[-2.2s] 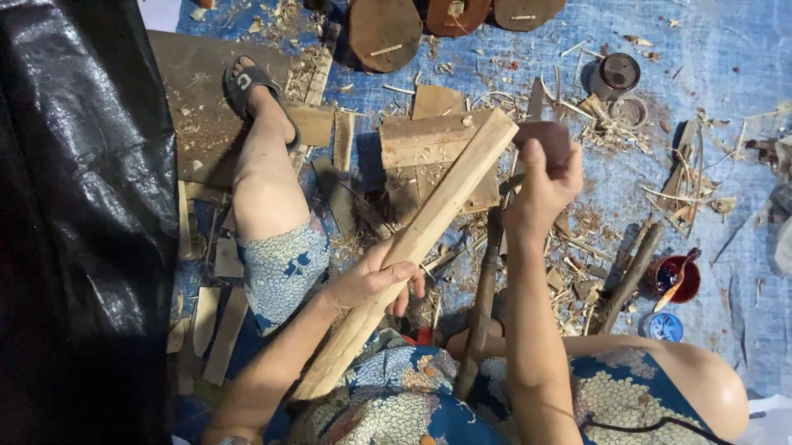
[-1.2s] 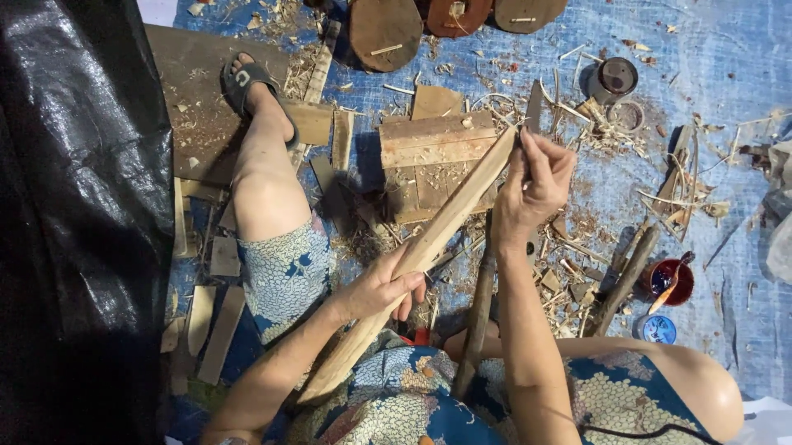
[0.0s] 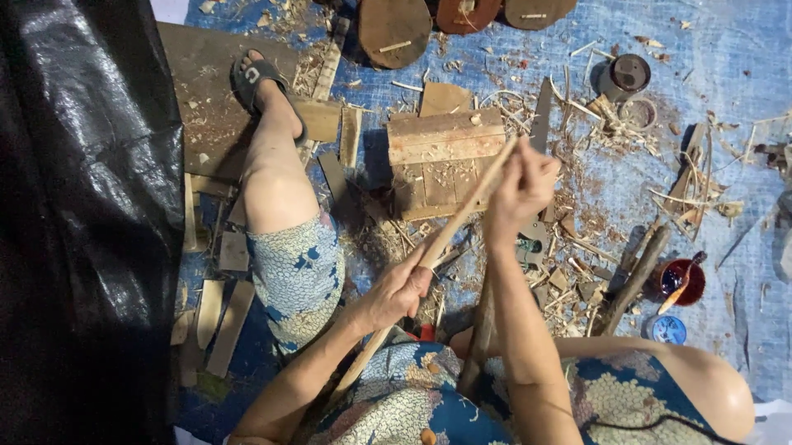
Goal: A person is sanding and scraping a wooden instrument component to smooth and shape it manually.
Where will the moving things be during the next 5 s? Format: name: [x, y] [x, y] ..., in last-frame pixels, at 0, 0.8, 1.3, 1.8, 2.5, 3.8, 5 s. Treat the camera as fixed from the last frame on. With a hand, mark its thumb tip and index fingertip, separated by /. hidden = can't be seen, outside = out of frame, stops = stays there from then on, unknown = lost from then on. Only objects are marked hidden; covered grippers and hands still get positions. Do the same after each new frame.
long pale wooden piece: [423, 265] [419, 262] [416, 262] [418, 262] [418, 267] [472, 168] [387, 152]
small brown sandpaper piece: [520, 147] [506, 140] [504, 140] [511, 133] [519, 137] hidden [374, 154]
left hand: [428, 266]/[436, 234] [421, 260]/[436, 234] [414, 262]/[431, 236] [417, 256]/[439, 246] [421, 263]/[439, 240] [489, 163]/[506, 112] [326, 143]/[346, 151]
right hand: [512, 148]/[513, 132] [500, 150]/[503, 133] [502, 146]/[504, 128] [507, 139]/[508, 120] [522, 143]/[518, 125] [462, 203]/[454, 208] [383, 176]/[374, 161]

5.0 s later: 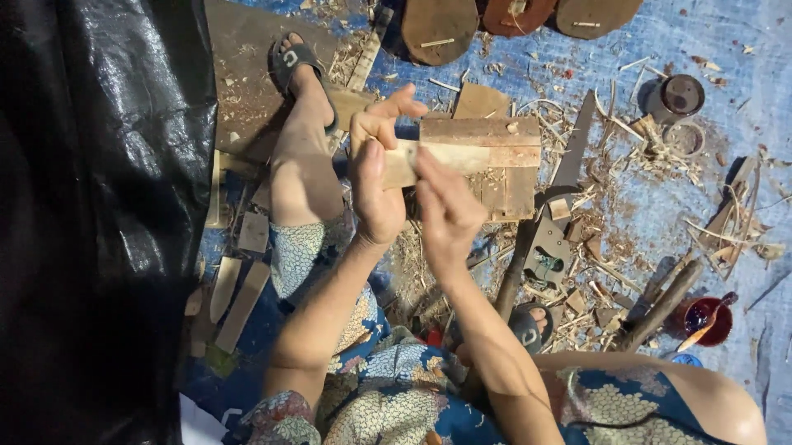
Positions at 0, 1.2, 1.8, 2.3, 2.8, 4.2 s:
long pale wooden piece: [433, 161] [418, 179] [410, 168] [428, 174] [432, 173] [388, 174]
small brown sandpaper piece: [416, 157] [480, 161] [399, 164] [409, 181] [380, 184] [448, 164]
left hand: [373, 146]/[391, 153] [318, 173]/[365, 189] [359, 146]/[385, 71] [335, 165]/[363, 75] [333, 171]/[349, 80] [289, 175]/[305, 140]
right hand: [421, 179]/[415, 164] [487, 167]/[481, 165] [415, 183]/[404, 171] [410, 205]/[407, 183] [381, 209]/[378, 192] [450, 174]/[445, 160]

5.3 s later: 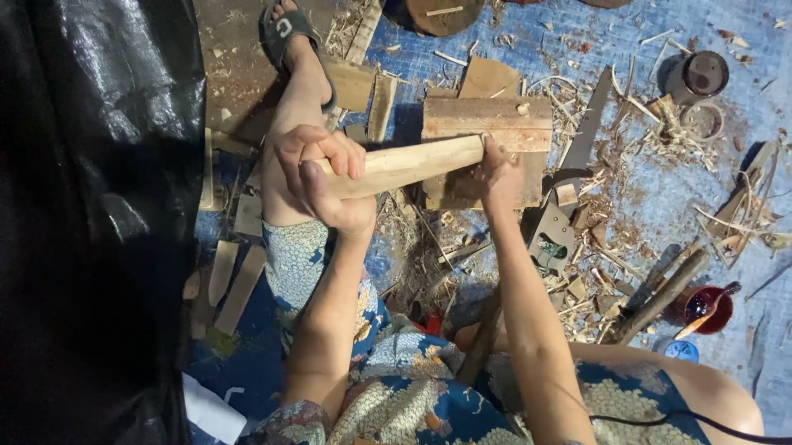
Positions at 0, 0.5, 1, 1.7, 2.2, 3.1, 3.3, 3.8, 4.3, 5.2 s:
long pale wooden piece: [396, 167] [396, 160] [364, 158] [359, 174] [395, 212] [393, 252] [394, 242] [400, 253] [409, 255] [410, 253]
small brown sandpaper piece: [484, 143] [459, 139] [516, 131] [571, 141] [586, 132] [496, 148] [446, 176] [520, 142] [522, 125] [543, 126]
left hand: [304, 161]/[319, 130] [323, 151]/[300, 118] [278, 147]/[331, 139] [253, 177]/[315, 158] [358, 274]/[386, 156] [425, 171]/[458, 211] [417, 162]/[452, 198] [427, 193]/[455, 224] [436, 207]/[458, 186] [436, 210]/[464, 199]
right hand: [483, 158]/[488, 134] [471, 159]/[461, 132] [517, 155]/[514, 125] [569, 158]/[580, 135] [590, 152]/[592, 143] [511, 153]/[497, 139] [457, 182]/[444, 174] [525, 143]/[510, 131] [535, 144]/[525, 115] [553, 134]/[555, 106]

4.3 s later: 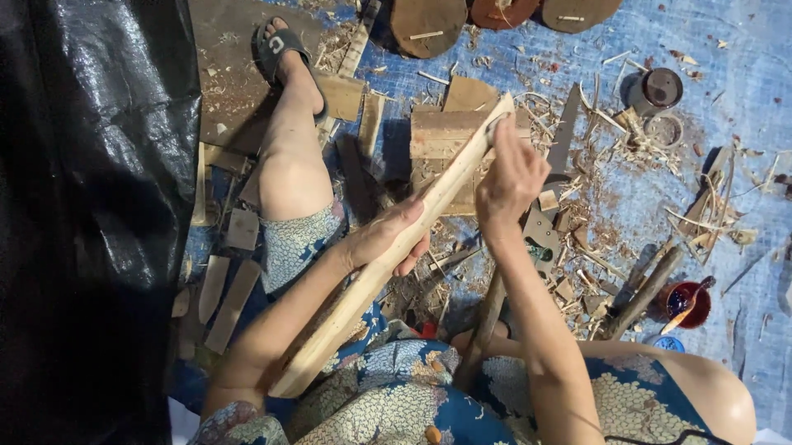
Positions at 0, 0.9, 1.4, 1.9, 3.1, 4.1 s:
small brown sandpaper piece: [495, 127] [514, 127] [512, 129] [476, 129] [493, 127] [480, 140]
left hand: [420, 202]/[440, 185] [420, 207]/[445, 198] [428, 209]/[449, 199] [419, 194]/[439, 185] [411, 204]/[438, 198] [416, 197]/[441, 227]
right hand: [508, 145]/[497, 118] [523, 134]/[523, 108] [521, 139]/[521, 111] [471, 144]/[473, 124] [498, 136]/[496, 110] [496, 146]/[486, 125]

